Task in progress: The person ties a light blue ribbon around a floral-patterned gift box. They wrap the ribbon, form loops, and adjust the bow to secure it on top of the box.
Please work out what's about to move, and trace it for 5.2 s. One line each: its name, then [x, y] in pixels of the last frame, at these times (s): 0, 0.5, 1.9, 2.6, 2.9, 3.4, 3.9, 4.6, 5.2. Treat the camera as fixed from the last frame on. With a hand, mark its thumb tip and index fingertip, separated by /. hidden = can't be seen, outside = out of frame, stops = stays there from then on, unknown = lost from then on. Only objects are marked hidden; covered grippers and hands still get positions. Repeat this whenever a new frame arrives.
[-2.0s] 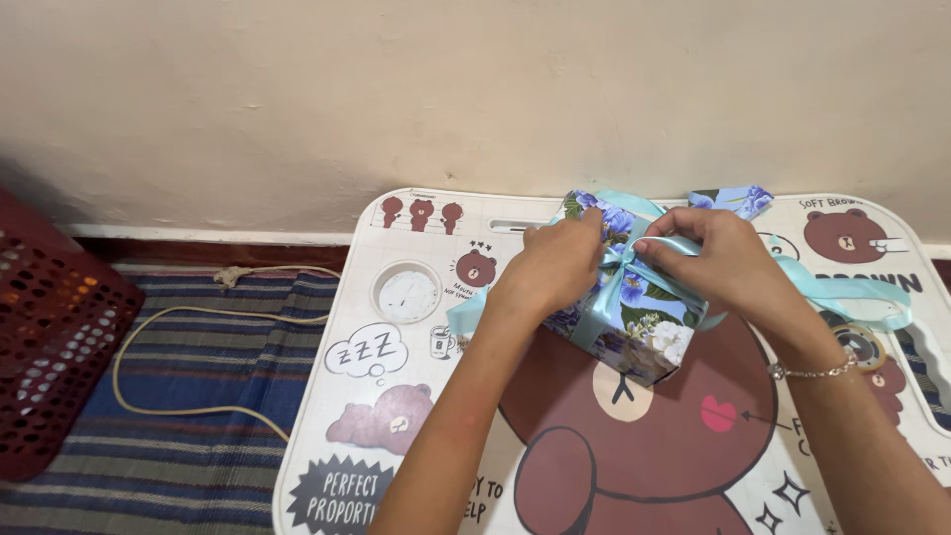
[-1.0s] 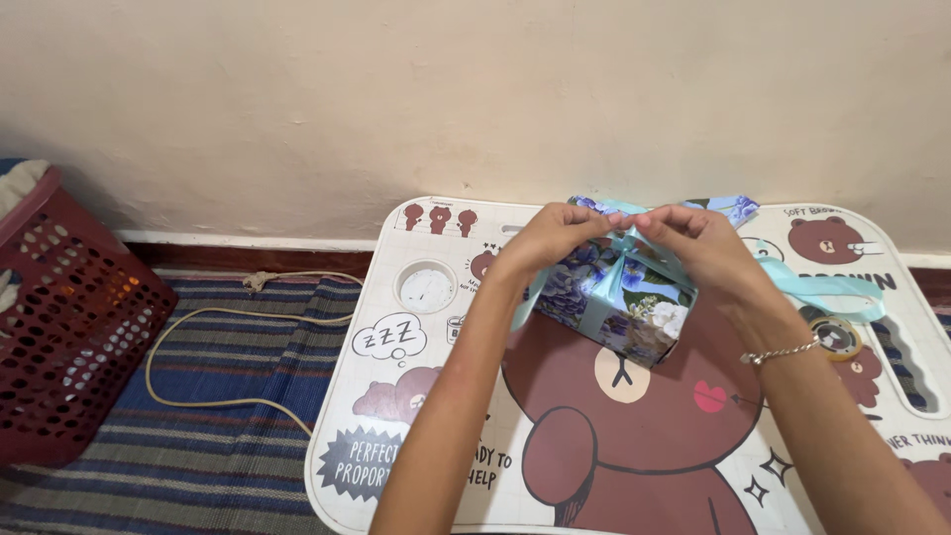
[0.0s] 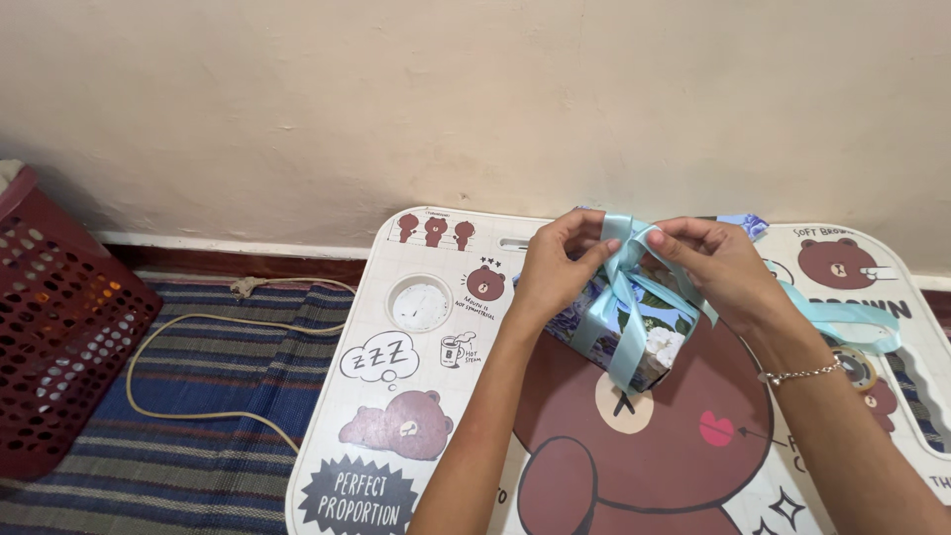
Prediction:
light blue gift ribbon: [629, 247] [627, 242] [622, 259] [623, 266] [622, 274] [618, 284] [621, 271] [624, 272] [635, 266]
left hand: [618, 245]/[617, 226] [623, 243]/[601, 242] [621, 250]/[588, 237] [615, 273]/[616, 253] [614, 275]/[618, 274] [600, 279]/[606, 291] [603, 258]/[612, 271] [596, 243]/[576, 229] [637, 265]/[629, 262]
right hand: [655, 236]/[643, 238] [647, 234]/[641, 232] [630, 256]/[637, 245] [629, 254]/[644, 247] [628, 252]/[645, 253] [634, 295]/[627, 285] [626, 272]/[628, 276] [652, 269]/[646, 272] [645, 246]/[643, 251]

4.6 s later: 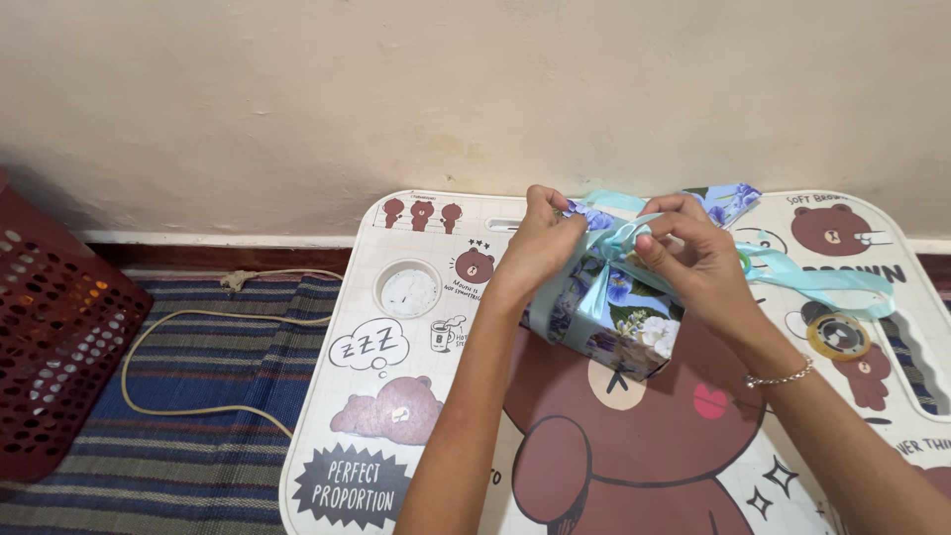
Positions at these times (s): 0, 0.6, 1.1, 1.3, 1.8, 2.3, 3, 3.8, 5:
light blue gift ribbon: [612, 248] [624, 242] [621, 241] [626, 237] [627, 235] [615, 238] [608, 247] [625, 264] [626, 269]
left hand: [584, 220]/[563, 207] [625, 241]/[618, 238] [614, 231]/[609, 237] [621, 230]/[612, 237] [624, 234]/[617, 229] [610, 225]/[603, 221] [577, 209]/[577, 206] [559, 239]/[563, 219] [597, 248]/[598, 233]
right hand: [640, 244]/[634, 247] [633, 221]/[632, 227] [634, 226]/[629, 238] [642, 224]/[639, 242] [643, 220]/[636, 233] [617, 241]/[636, 235] [641, 227]/[644, 250] [645, 263]/[670, 288] [646, 275]/[650, 260]

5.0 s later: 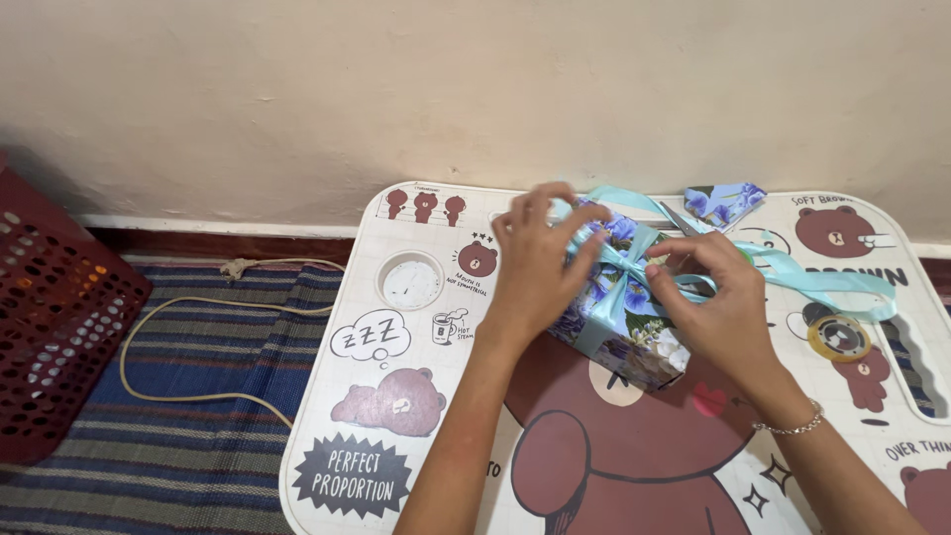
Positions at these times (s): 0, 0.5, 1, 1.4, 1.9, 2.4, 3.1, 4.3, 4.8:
left hand: [601, 242]/[603, 228] [633, 269]/[626, 258] [633, 268]/[624, 258] [631, 278]/[631, 250] [612, 270]/[626, 259] [611, 292]/[627, 264] [611, 253]/[618, 269] [615, 257]/[617, 256] [631, 280]/[632, 257]
right hand: [650, 271]/[654, 255] [667, 252]/[672, 245] [688, 233]/[693, 229] [658, 298]/[680, 245] [655, 302]/[632, 267] [658, 266]/[643, 248] [673, 242]/[664, 253] [652, 264]/[647, 279] [661, 262]/[653, 248]

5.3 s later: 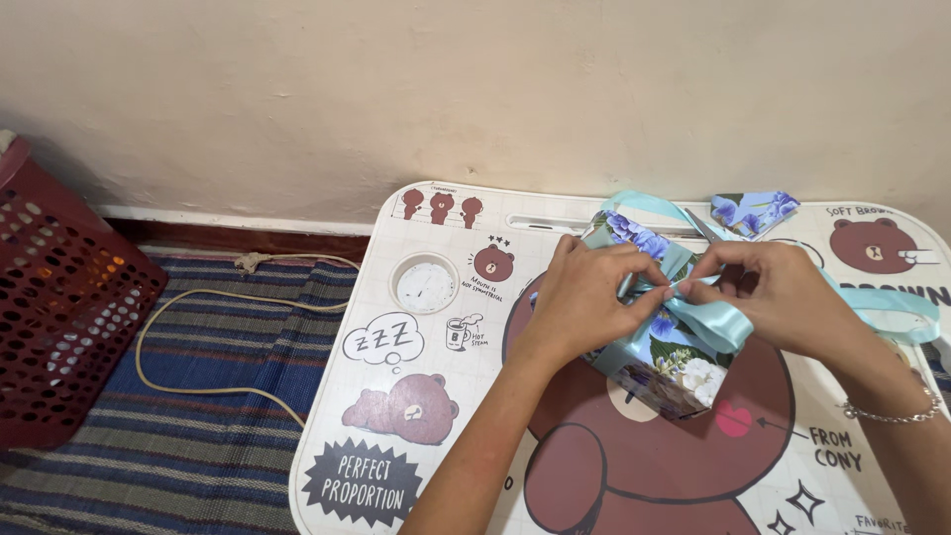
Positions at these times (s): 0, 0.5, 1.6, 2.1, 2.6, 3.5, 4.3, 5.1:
light blue gift ribbon: [673, 293] [673, 295] [665, 294] [672, 296] [679, 293] [646, 285] [653, 297] [652, 297]
left hand: [668, 299]/[658, 292] [667, 300]/[657, 294] [645, 300]/[659, 250] [680, 306]/[675, 274] [677, 360]/[694, 321] [621, 257]/[631, 268] [656, 320]/[619, 295] [626, 297]/[638, 298]
right hand: [681, 291]/[699, 296] [704, 281]/[715, 280] [701, 272]/[684, 268] [682, 275]/[684, 264] [696, 275]/[703, 276] [702, 283]/[711, 288] [699, 302]/[695, 248] [652, 312]/[679, 276]

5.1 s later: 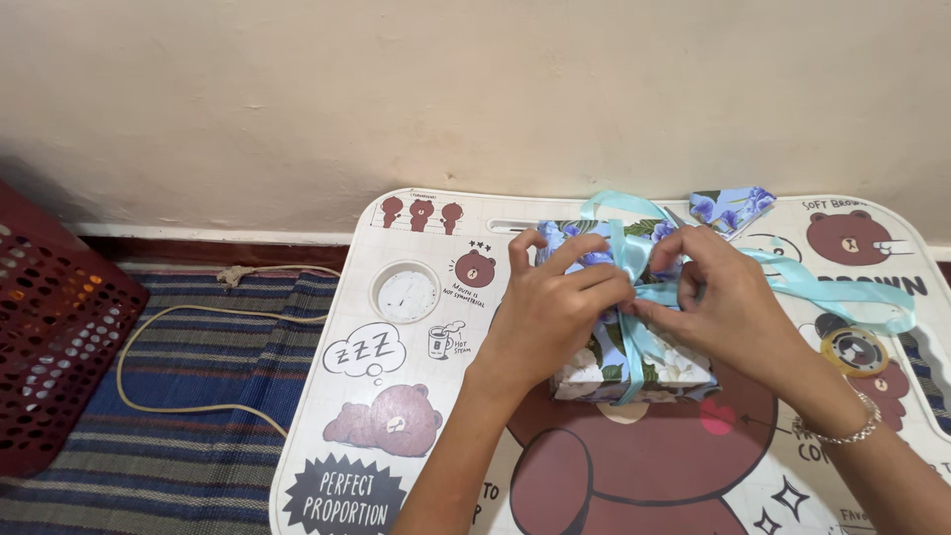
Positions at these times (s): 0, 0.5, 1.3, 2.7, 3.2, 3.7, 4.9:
light blue gift ribbon: [635, 294] [637, 283] [635, 272] [627, 277] [629, 282] [623, 276] [628, 273]
left hand: [607, 295]/[619, 296] [605, 306]/[620, 262] [632, 289]/[631, 277] [601, 249]/[586, 238] [605, 269]/[572, 280] [608, 265]/[599, 258] [605, 303]/[628, 277]
right hand: [636, 310]/[661, 272] [644, 308]/[658, 277] [646, 297]/[660, 275] [666, 250]/[682, 244] [661, 240]/[675, 248] [640, 257]/[650, 265] [633, 265]/[644, 271]

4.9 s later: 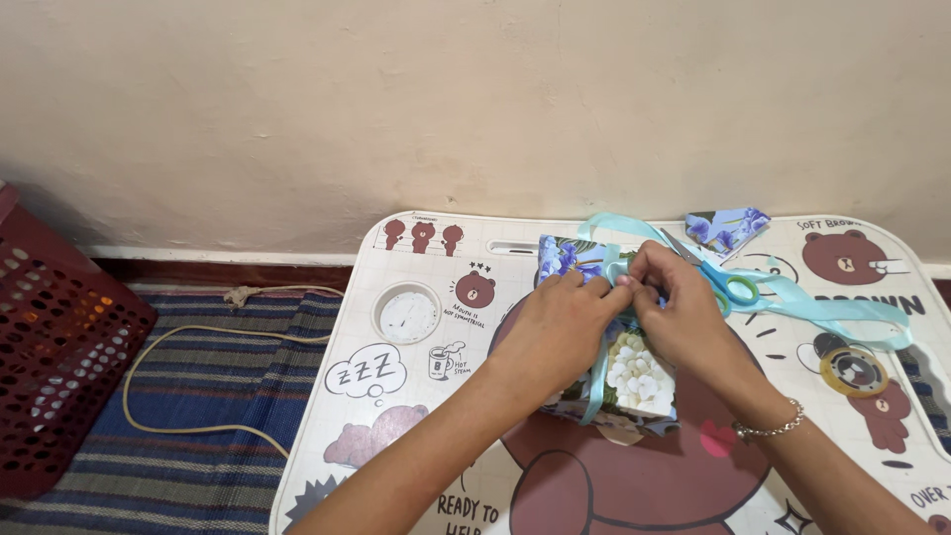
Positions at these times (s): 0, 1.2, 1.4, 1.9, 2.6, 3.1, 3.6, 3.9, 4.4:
floral-patterned gift box: [609, 333] [596, 340] [597, 340] [607, 339] [607, 329] [602, 302] stops
light blue gift ribbon: [618, 290] [609, 310] [609, 312] [609, 315] [606, 307] [602, 281] stops
left hand: [596, 320]/[618, 294] [605, 331]/[589, 324] [606, 333]/[581, 328] [586, 297]/[588, 288] [611, 333]/[579, 300] [585, 294]/[574, 285] [588, 292]/[578, 278] [578, 302]/[577, 288] [583, 326]/[591, 317]
right hand: [623, 281]/[634, 287] [615, 286]/[632, 292] [615, 288]/[630, 291] [621, 281]/[638, 284] [638, 266]/[630, 263] [658, 239]/[636, 245] [595, 264]/[602, 252] [605, 263]/[609, 255] [600, 263]/[610, 257]

